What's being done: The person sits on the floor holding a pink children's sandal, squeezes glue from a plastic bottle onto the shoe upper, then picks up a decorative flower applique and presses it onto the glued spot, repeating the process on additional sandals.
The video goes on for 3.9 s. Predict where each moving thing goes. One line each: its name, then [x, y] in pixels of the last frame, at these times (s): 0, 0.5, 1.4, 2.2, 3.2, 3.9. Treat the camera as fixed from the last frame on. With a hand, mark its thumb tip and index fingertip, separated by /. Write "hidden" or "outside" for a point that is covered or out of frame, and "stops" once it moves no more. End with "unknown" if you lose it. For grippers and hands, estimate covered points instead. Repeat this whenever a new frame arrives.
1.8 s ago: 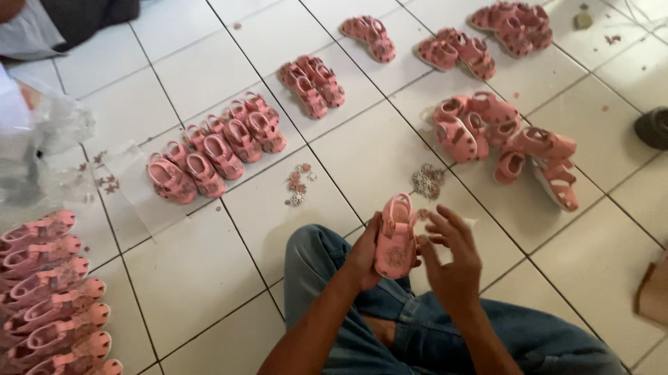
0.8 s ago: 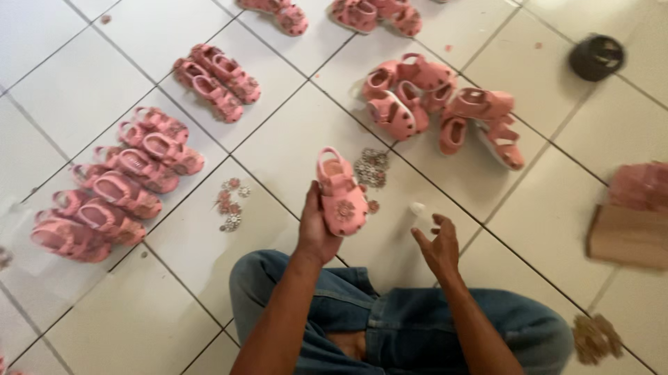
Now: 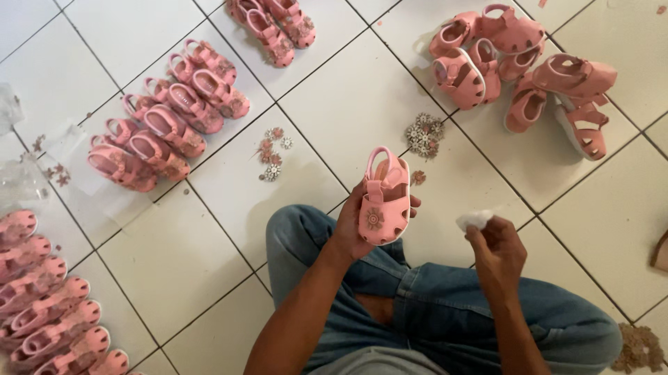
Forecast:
white plastic glue bottle: [475, 221] [488, 260] [435, 251] [458, 264] [454, 257] [457, 259]
left hand: [367, 176]/[404, 180] [363, 199]/[389, 184] [379, 218]/[387, 190] [370, 222]/[363, 183] [374, 219]/[369, 180] [375, 217]/[369, 180]
right hand: [472, 228]/[480, 217] [497, 267]/[492, 252] [443, 261]/[436, 243] [457, 274]/[470, 255] [453, 270]/[465, 250] [460, 265]/[471, 250]

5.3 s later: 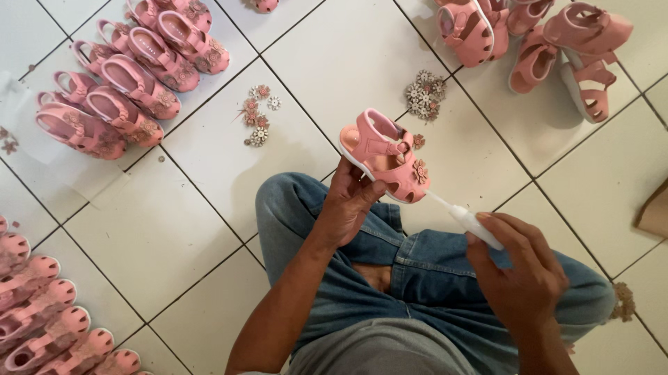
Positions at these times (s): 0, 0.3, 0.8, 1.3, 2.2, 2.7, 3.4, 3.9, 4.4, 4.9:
pink children's sandal: [384, 157] [385, 158] [366, 157] [349, 151] [313, 159] [320, 147] [283, 147] [215, 172] [215, 165] [240, 158]
white plastic glue bottle: [474, 225] [469, 223] [492, 204] [483, 156] [476, 155] stops
left hand: [381, 183]/[371, 141] [383, 183]/[373, 140] [358, 181]/[348, 144] [342, 176]/[332, 141] [307, 184]/[298, 157] [312, 169]/[302, 137] [279, 169]/[269, 141] [212, 193]/[200, 169] [211, 186]/[204, 165] [236, 179]/[228, 153]
right hand: [472, 237]/[488, 218] [467, 232]/[482, 215] [492, 209]/[504, 191] [474, 151]/[488, 149] [415, 201]/[417, 176] [437, 110]/[449, 98] [409, 133]/[406, 130] [279, 115]/[272, 94] [279, 116]/[276, 110] [321, 108]/[300, 118]

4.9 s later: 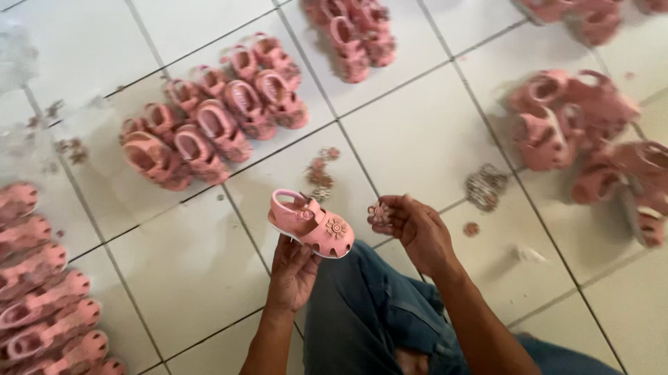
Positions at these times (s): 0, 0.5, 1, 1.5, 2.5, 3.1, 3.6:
pink children's sandal: [312, 224] [375, 248] [388, 268] [387, 268] [421, 272] [438, 278] [441, 284]
small pink flower applique: [379, 216] [440, 284] [415, 306] [416, 305] [423, 301] [421, 304] hidden
left hand: [307, 246]/[299, 215] [367, 273]/[358, 237] [387, 299]/[371, 251] [388, 301]/[375, 255] [399, 284]/[413, 249] [408, 259]/[431, 257] [419, 266]/[437, 242]
right hand: [409, 200]/[383, 202] [449, 290]/[446, 283] [426, 315]/[429, 313] [428, 310]/[430, 309] [490, 314]/[495, 281] [450, 318]/[451, 296] [418, 323]/[428, 323]

